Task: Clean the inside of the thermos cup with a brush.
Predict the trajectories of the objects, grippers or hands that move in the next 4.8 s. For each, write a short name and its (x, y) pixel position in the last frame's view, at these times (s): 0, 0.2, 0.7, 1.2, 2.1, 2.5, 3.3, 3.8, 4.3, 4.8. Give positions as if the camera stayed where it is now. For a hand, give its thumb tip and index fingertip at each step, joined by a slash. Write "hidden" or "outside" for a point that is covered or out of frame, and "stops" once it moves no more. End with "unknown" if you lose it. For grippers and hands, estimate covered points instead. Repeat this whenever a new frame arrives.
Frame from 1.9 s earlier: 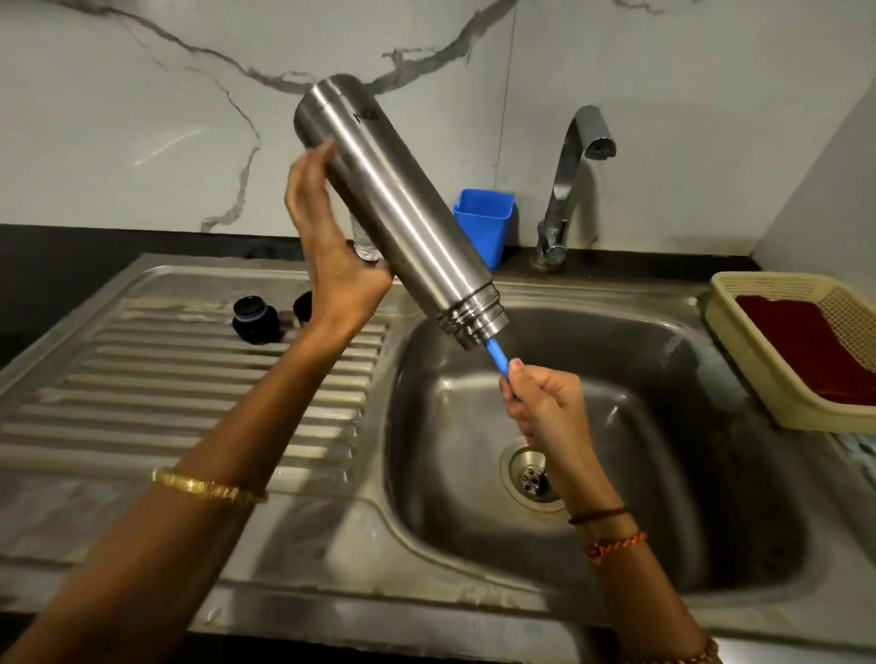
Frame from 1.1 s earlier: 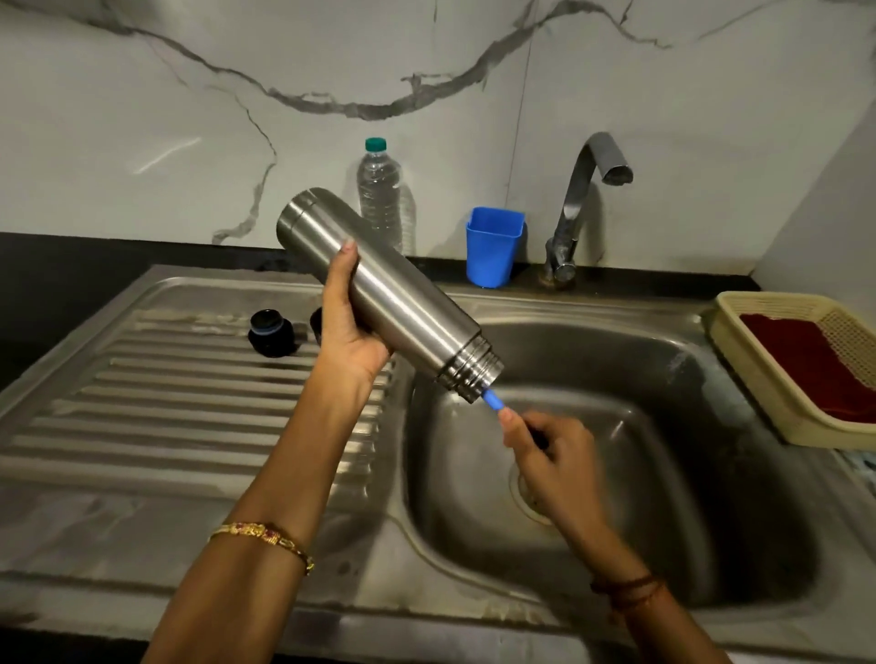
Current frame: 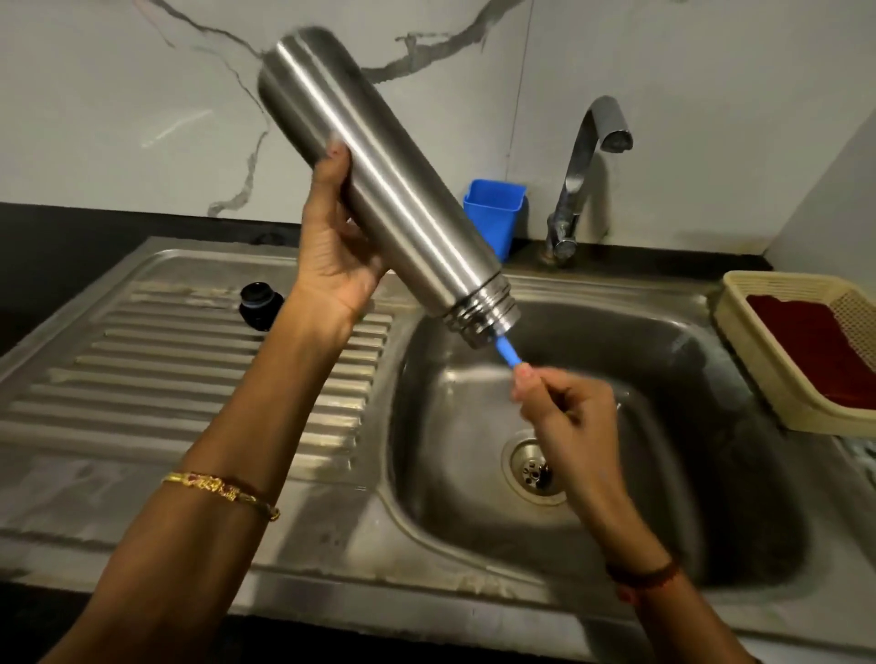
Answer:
stainless steel thermos: (387, 185) (390, 244) (380, 214) (361, 189) (320, 203) (333, 226) (348, 249) (357, 270) (304, 233) (306, 255)
blue and white bottle brush: (506, 350) (478, 370) (494, 369) (475, 388) (491, 336) (476, 348) (463, 354) (475, 348) (460, 315) (454, 361)
left hand: (365, 143)/(387, 168) (379, 173)/(400, 213) (369, 136)/(395, 166) (321, 121)/(384, 127) (225, 164)/(303, 147) (239, 159)/(306, 162) (290, 173)/(324, 202) (313, 209)/(327, 223) (248, 169)/(280, 185) (272, 187)/(287, 203)
right hand: (507, 370)/(513, 413) (479, 390)/(492, 437) (486, 380)/(500, 416) (469, 408)/(477, 435) (484, 346)/(489, 385) (477, 356)/(484, 400) (468, 363)/(479, 409) (485, 361)/(505, 400) (515, 355)/(520, 389) (513, 378)/(515, 428)

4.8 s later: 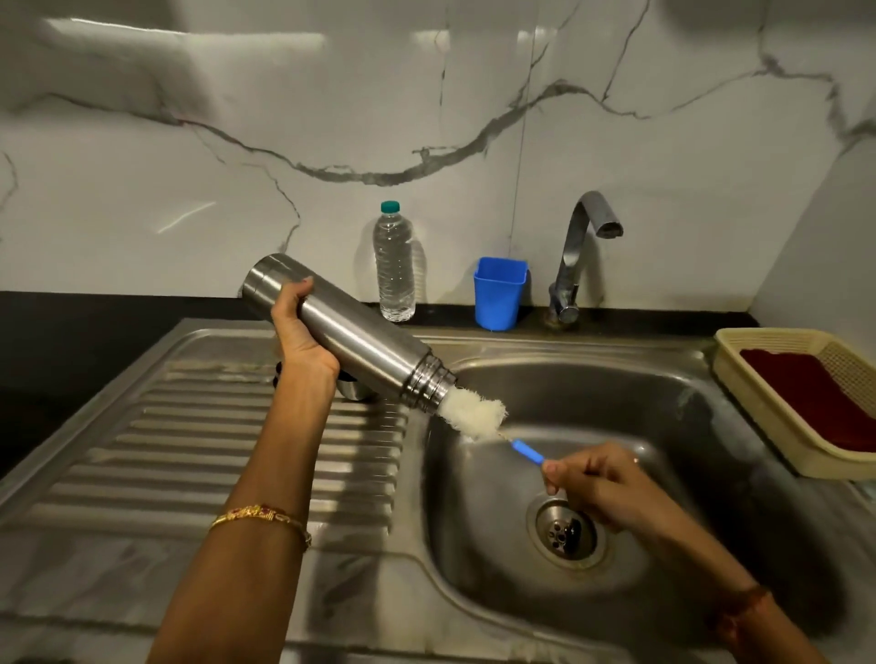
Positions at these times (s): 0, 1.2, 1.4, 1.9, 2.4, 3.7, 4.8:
stainless steel thermos: (348, 333) (320, 332) (280, 315) (303, 325) (250, 279) (196, 264) (163, 292)
blue and white bottle brush: (486, 423) (471, 419) (468, 417) (487, 442) (427, 403) (429, 362) (258, 400)
left hand: (321, 277)/(332, 290) (287, 277)/(297, 299) (247, 267)/(263, 290) (269, 271)/(275, 295) (216, 223)/(224, 252) (131, 210)/(164, 243) (76, 249)/(126, 280)
right hand: (542, 437)/(550, 485) (526, 441)/(533, 472) (528, 451)/(521, 470) (555, 491)/(548, 518) (498, 453)/(504, 443) (460, 435)/(446, 450) (266, 471)/(236, 487)

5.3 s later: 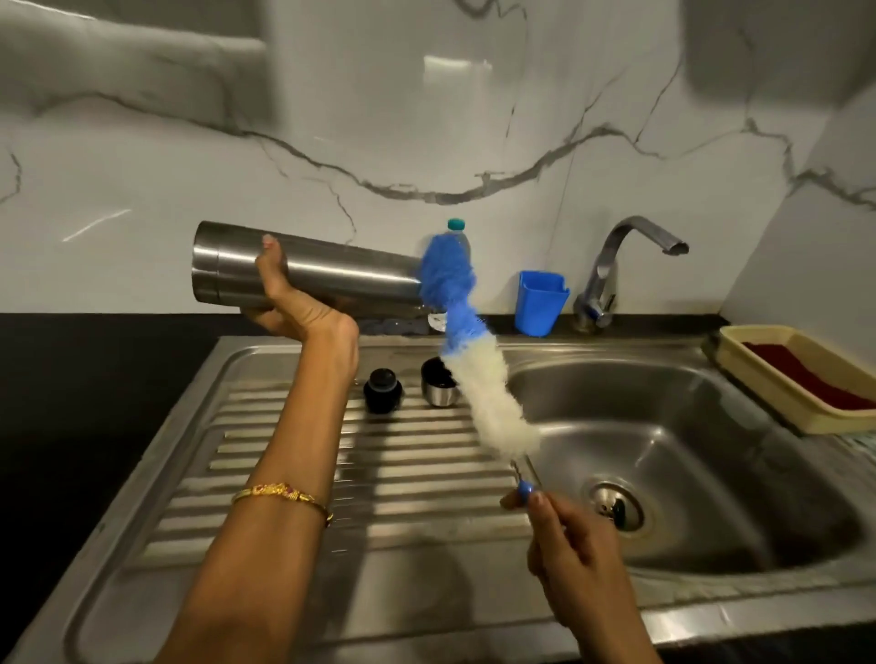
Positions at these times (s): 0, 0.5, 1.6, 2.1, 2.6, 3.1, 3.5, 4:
stainless steel thermos: (336, 305) (369, 303) (324, 280) (373, 338) (368, 332) (337, 312) (358, 322) (362, 322)
blue and white bottle brush: (471, 403) (498, 402) (487, 412) (504, 380) (515, 385) (508, 427) (531, 412) (557, 401)

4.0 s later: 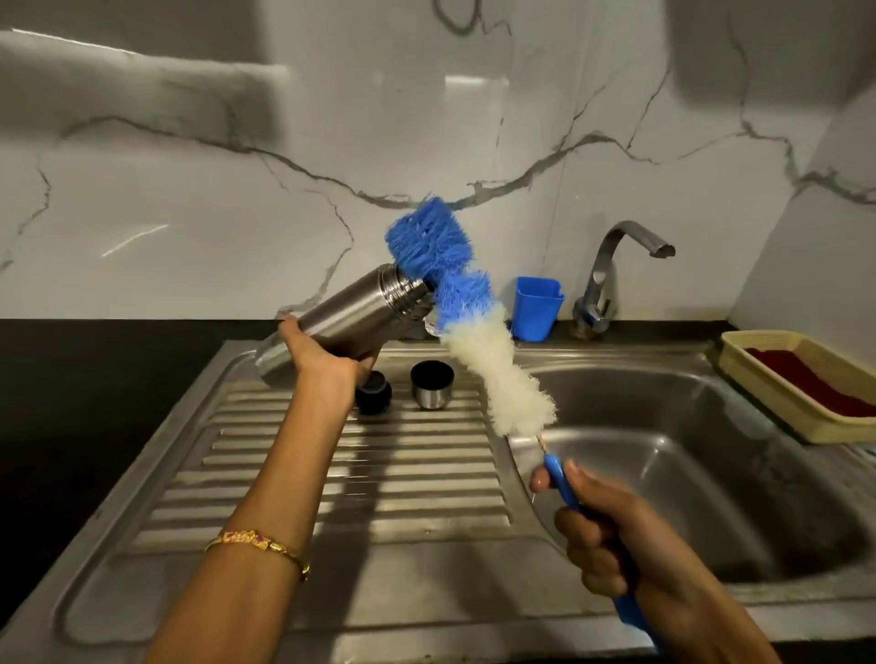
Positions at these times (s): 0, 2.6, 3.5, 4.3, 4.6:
stainless steel thermos: (345, 323) (346, 315) (350, 276) (402, 306) (463, 373)
blue and white bottle brush: (513, 394) (479, 394) (502, 362) (575, 322) (502, 272)
left hand: (305, 298)/(335, 324) (286, 316)/(325, 329) (316, 267)/(346, 304) (350, 306)/(384, 342) (406, 373)/(446, 403)
right hand: (557, 461)/(530, 489) (504, 454)/(473, 472) (546, 415)/(531, 400) (550, 396)/(558, 401) (486, 406)/(486, 339)

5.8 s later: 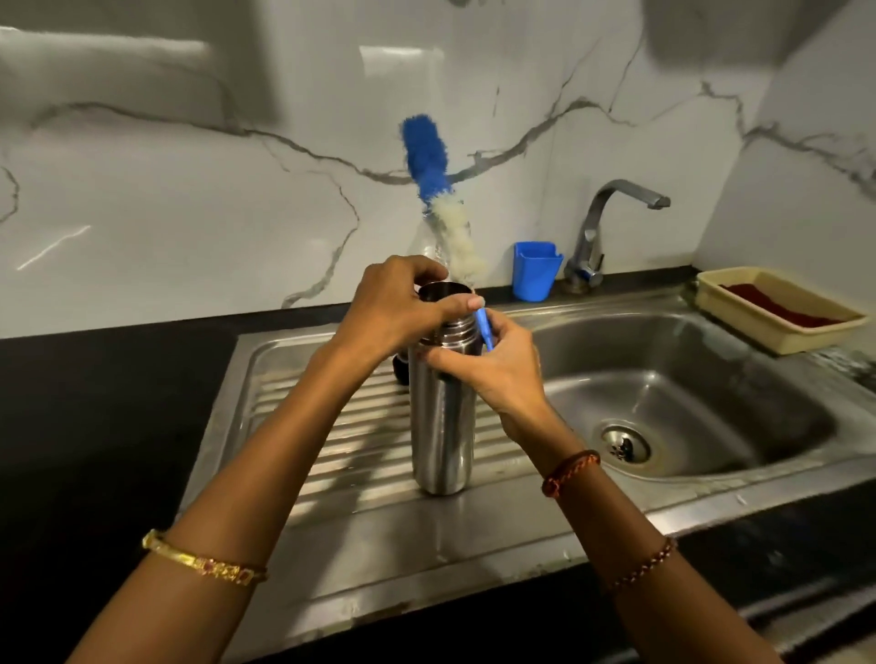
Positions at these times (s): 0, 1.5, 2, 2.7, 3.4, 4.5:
stainless steel thermos: (443, 394) (432, 395) (428, 393) (428, 391) (432, 384) (429, 377)
blue and white bottle brush: (460, 249) (571, 447) (548, 418) (553, 430) (531, 404) (510, 437)
left hand: (482, 289)/(449, 260) (454, 303)/(419, 277) (437, 299)/(421, 269) (454, 284)/(419, 266) (446, 292)/(404, 257) (451, 283)/(407, 267)
right hand: (420, 354)/(445, 319) (615, 513)/(616, 571) (597, 478)/(587, 523) (600, 493)/(573, 535) (579, 472)/(546, 499) (551, 489)/(527, 517)

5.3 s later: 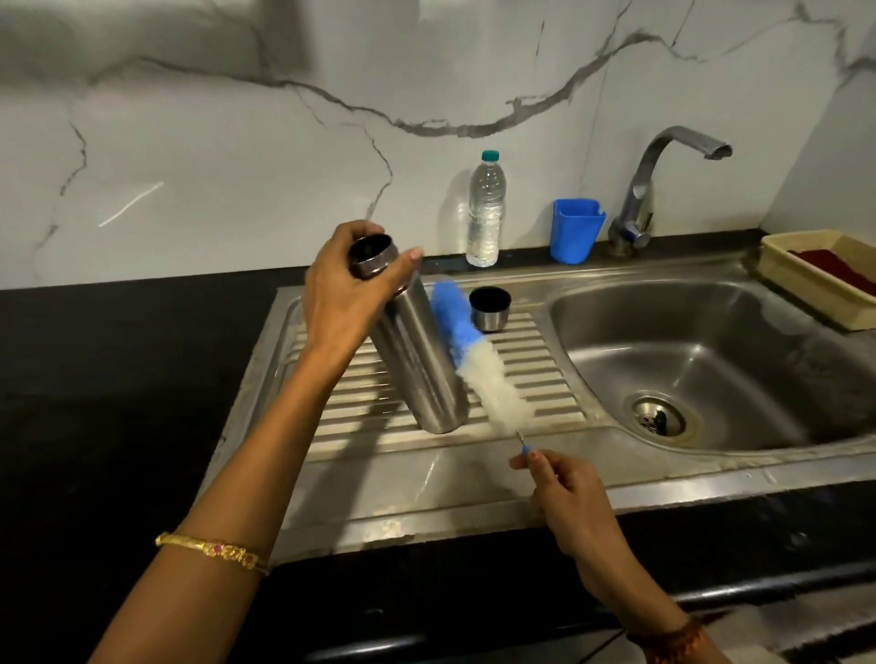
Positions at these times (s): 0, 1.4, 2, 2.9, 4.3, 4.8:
stainless steel thermos: (411, 340) (437, 334) (460, 326) (450, 326) (493, 336) (496, 322)
blue and white bottle brush: (495, 392) (547, 384) (559, 386) (518, 364) (563, 375) (587, 376)
left hand: (419, 251)/(385, 231) (400, 297)/(379, 280) (438, 277)/(410, 260) (435, 262)/(395, 266) (496, 276)/(440, 256) (480, 275)/(437, 256)
right hand: (528, 443)/(502, 460) (577, 436)/(551, 450) (590, 444)/(559, 463) (565, 426)/(539, 455) (611, 438)/(577, 458) (623, 426)/(595, 448)

